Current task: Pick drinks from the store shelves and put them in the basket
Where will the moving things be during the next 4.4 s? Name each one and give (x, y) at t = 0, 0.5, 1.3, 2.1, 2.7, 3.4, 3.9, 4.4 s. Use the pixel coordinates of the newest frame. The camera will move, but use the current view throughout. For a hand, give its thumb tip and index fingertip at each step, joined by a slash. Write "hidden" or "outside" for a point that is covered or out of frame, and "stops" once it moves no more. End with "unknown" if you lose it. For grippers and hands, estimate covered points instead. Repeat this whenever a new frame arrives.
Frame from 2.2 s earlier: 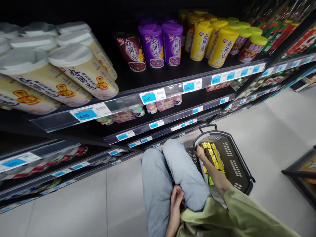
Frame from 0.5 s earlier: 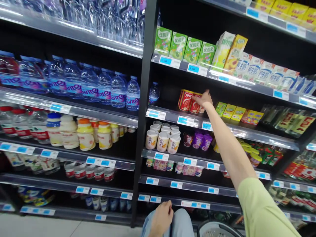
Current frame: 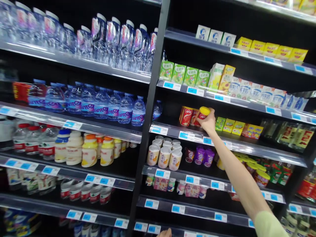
red can with yellow lid: (203, 115) (207, 220) outside outside outside outside outside outside
right hand: (195, 118)/(207, 108) (195, 227)/(198, 207) outside outside outside outside outside outside

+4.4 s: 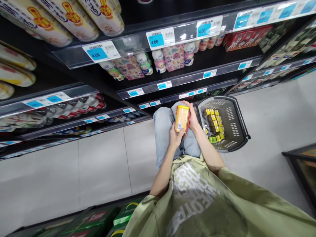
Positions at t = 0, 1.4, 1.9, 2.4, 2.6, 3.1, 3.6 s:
red can with yellow lid: (182, 118) (189, 124) (189, 124) (188, 124) (191, 122) (212, 132) (220, 129)
left hand: (184, 127)/(182, 123) (184, 132)/(186, 124) (183, 132)/(186, 123) (182, 133)/(184, 125) (186, 135)/(186, 129) (201, 139)/(200, 129) (200, 132)/(203, 133)
right hand: (189, 98)/(181, 100) (191, 104)/(180, 109) (190, 106)/(184, 109) (195, 103)/(185, 111) (201, 104)/(188, 110) (219, 130)/(216, 123) (219, 131)/(222, 127)

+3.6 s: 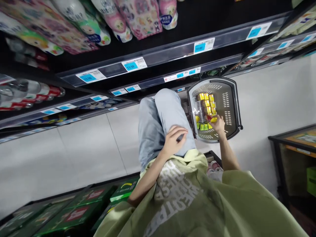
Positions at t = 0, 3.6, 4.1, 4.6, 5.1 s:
red can with yellow lid: (212, 119) hidden hidden (197, 132) (197, 132)
red can with yellow lid: hidden hidden (94, 161) (147, 133) (149, 130)
left hand: (185, 133)/(188, 134) (140, 131)/(145, 126) (138, 136)/(141, 130) (146, 145)/(153, 132) (161, 140)/(151, 129)

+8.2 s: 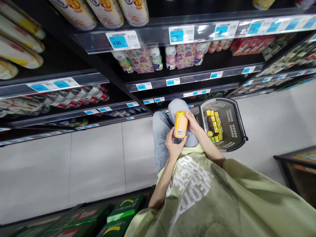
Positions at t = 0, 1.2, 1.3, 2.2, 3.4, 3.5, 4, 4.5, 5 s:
red can with yellow lid: (181, 124) (186, 126) (185, 126) (184, 125) (186, 132) (186, 132) (180, 132) (176, 130) (176, 133)
left hand: (186, 136)/(174, 128) (182, 135)/(186, 128) (186, 138)/(182, 126) (181, 141)/(179, 125) (185, 141)/(183, 123) (185, 141)/(184, 123) (183, 139)/(178, 123) (167, 127)/(177, 126) (169, 130)/(177, 130)
right hand: (184, 112)/(179, 113) (192, 107)/(182, 116) (190, 107)/(183, 116) (187, 107)/(184, 116) (188, 117)/(181, 122) (189, 117)/(181, 122) (188, 118)/(183, 119) (176, 132)/(175, 122) (173, 140)/(172, 126)

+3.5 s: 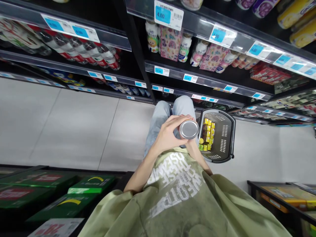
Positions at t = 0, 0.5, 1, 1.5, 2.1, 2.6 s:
red can with yellow lid: (188, 128) (182, 126) (178, 124) (178, 126) (218, 131) (210, 138)
left hand: (184, 137)/(192, 119) (184, 134)/(185, 116) (170, 118)/(178, 121) (170, 122)/(177, 124) (188, 123)/(187, 121) (180, 124)/(178, 126)
right hand: (195, 116)/(185, 118) (194, 116)/(188, 116) (181, 124)/(182, 115) (176, 131)/(179, 117) (216, 135)/(224, 130) (208, 140)/(212, 137)

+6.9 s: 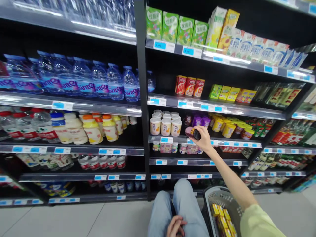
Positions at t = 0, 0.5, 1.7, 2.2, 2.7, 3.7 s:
dark maroon porridge cup: (193, 133) (193, 212) (196, 217) (195, 217) (196, 217) (191, 218)
left hand: (181, 217)/(181, 216) (185, 233)/(182, 214) (201, 235)/(188, 214) (192, 223)/outside (189, 220)/outside (188, 232)/(185, 217)
right hand: (190, 136)/(192, 128) (193, 199)/(189, 194) (197, 199)/(193, 200) (198, 199)/(192, 200) (197, 199)/(192, 200) (194, 197)/(190, 202)

